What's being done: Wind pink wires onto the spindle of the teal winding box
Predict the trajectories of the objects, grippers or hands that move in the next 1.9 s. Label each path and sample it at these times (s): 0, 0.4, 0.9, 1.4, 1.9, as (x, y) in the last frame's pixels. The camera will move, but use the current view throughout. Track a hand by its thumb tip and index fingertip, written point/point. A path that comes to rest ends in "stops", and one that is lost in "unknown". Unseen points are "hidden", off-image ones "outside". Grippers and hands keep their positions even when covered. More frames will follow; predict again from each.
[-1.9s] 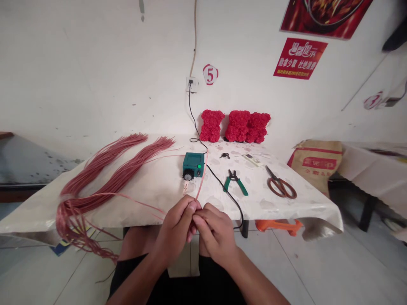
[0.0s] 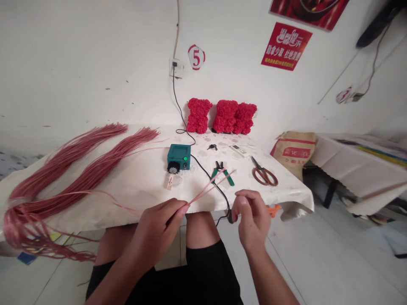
long pink wire strand: (189, 204) (192, 227) (213, 222) (207, 216) (206, 210)
left hand: (184, 206)/(187, 216) (184, 230)/(181, 244) (212, 221)/(214, 235) (206, 216)/(211, 225) (207, 210)/(209, 219)
right hand: (242, 195)/(237, 195) (231, 201)/(230, 210) (216, 217)/(220, 227) (216, 214)/(210, 215) (213, 218)/(209, 215)

